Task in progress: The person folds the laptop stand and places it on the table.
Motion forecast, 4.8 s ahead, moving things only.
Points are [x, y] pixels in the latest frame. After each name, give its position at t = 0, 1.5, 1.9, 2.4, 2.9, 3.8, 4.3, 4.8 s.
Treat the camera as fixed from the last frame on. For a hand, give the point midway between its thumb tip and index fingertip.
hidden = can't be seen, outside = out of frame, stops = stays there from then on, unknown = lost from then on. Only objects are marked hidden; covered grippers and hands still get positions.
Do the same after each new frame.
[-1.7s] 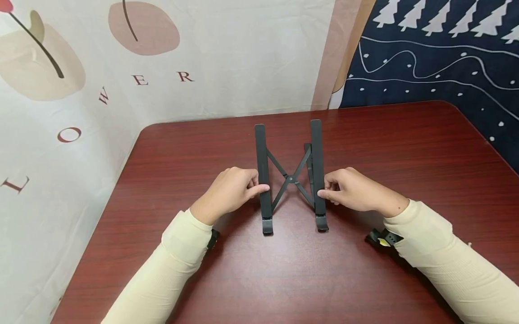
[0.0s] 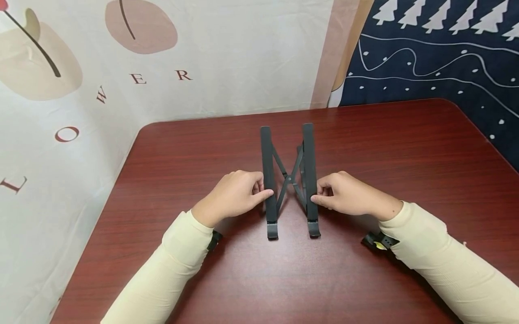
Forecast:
left hand: [259, 195] [261, 198] [262, 199] [263, 200] [265, 201] [268, 203] stops

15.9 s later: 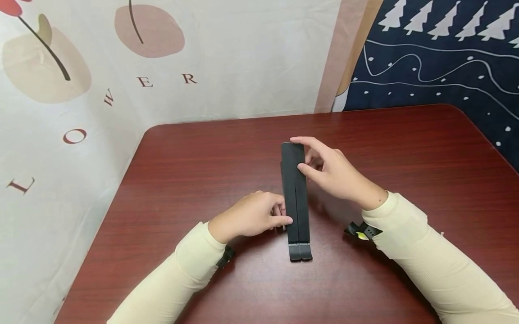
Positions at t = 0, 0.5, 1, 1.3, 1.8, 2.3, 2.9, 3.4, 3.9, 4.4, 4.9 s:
black folding laptop stand: [295, 199] [296, 199] [297, 198] [296, 197] [295, 197] [295, 196] [294, 195] [293, 193] [293, 191] [291, 187] [291, 187]
left hand: [280, 223] [280, 222] [279, 221] [278, 219] [275, 216] [272, 214] [271, 212] [269, 209] [267, 205] [265, 198] [265, 198]
right hand: [288, 154] [288, 154] [292, 154] [294, 153] [295, 150] [295, 150] [297, 148] [299, 146] stops

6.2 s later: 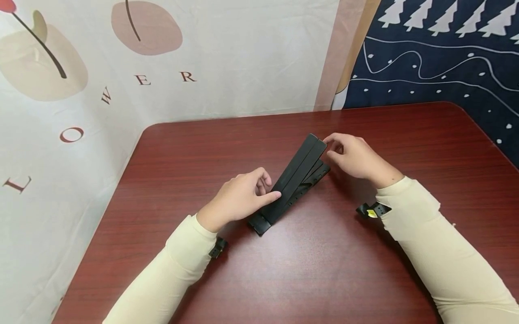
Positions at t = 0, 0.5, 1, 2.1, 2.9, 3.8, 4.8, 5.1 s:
right hand: [320, 147] [316, 162] [314, 164] [313, 169] [314, 169] [313, 171] [324, 178] [327, 182]

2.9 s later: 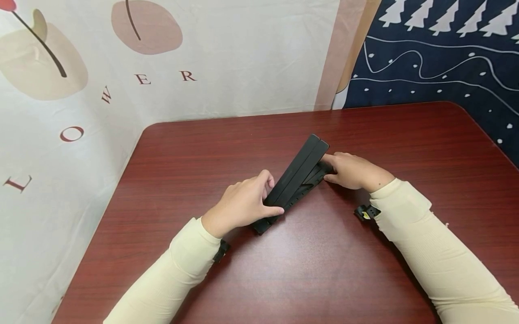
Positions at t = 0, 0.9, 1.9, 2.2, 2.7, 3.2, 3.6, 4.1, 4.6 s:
left hand: [270, 201] [267, 197] [267, 195] [267, 194] [265, 194] [263, 192] [261, 186] [260, 180] [260, 177]
right hand: [314, 168] [313, 171] [324, 178] [327, 181] [329, 184] [329, 186] [329, 189] [331, 192] [329, 194]

